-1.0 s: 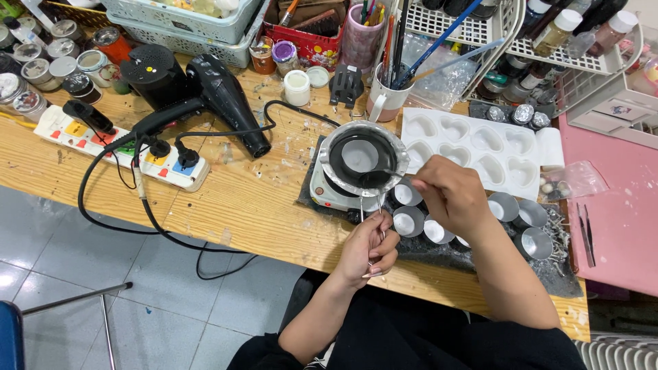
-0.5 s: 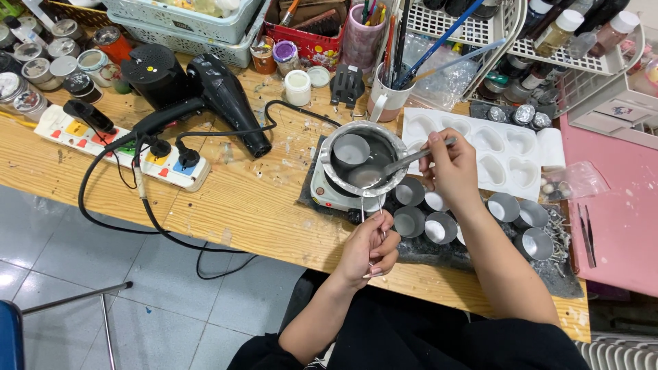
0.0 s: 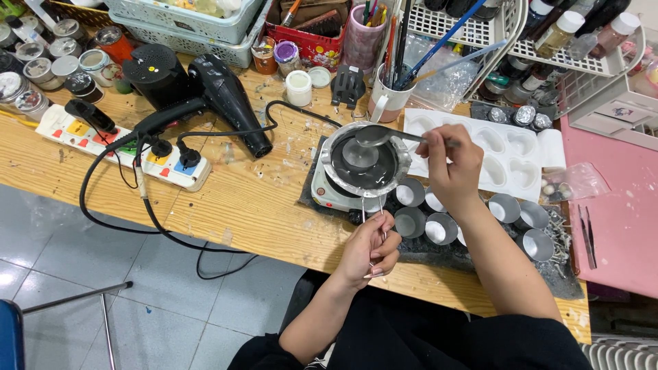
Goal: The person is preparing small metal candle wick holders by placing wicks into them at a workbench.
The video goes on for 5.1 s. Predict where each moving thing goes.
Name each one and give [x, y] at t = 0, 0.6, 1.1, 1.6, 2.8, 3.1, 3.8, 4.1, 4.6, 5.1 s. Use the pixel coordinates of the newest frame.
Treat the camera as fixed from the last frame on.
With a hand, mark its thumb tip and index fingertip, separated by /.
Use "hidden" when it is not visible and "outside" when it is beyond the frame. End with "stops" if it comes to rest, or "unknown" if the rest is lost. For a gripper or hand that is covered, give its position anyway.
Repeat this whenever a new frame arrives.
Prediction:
metal spoon: [396, 135] [388, 158] [386, 166] [382, 161] [394, 167] [390, 176] [397, 184] [399, 163] [400, 176] [387, 175]
right hand: [434, 133]/[432, 137] [394, 162]/[404, 161] [398, 176]/[400, 171] [395, 172]/[398, 168] [401, 176]/[406, 171] [403, 179]/[405, 174] [411, 183]/[411, 179] [408, 175]/[414, 171] [412, 180]/[415, 177] [403, 182]/[401, 175]

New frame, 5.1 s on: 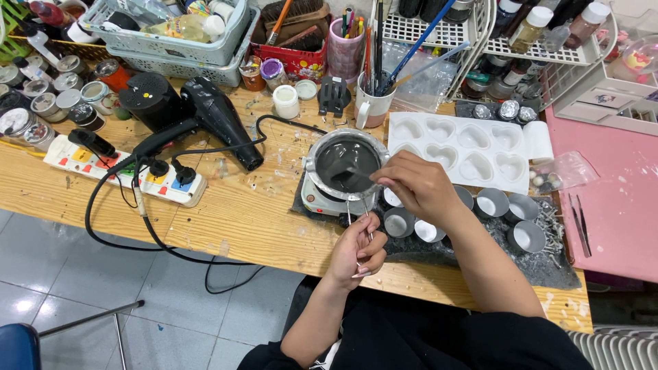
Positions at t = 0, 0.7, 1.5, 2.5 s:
metal spoon: [362, 176] [357, 170] [359, 169] [376, 173]
right hand: [378, 181]/[375, 175] [377, 176]/[374, 172] [377, 173]/[375, 169] [384, 170]/[387, 168]

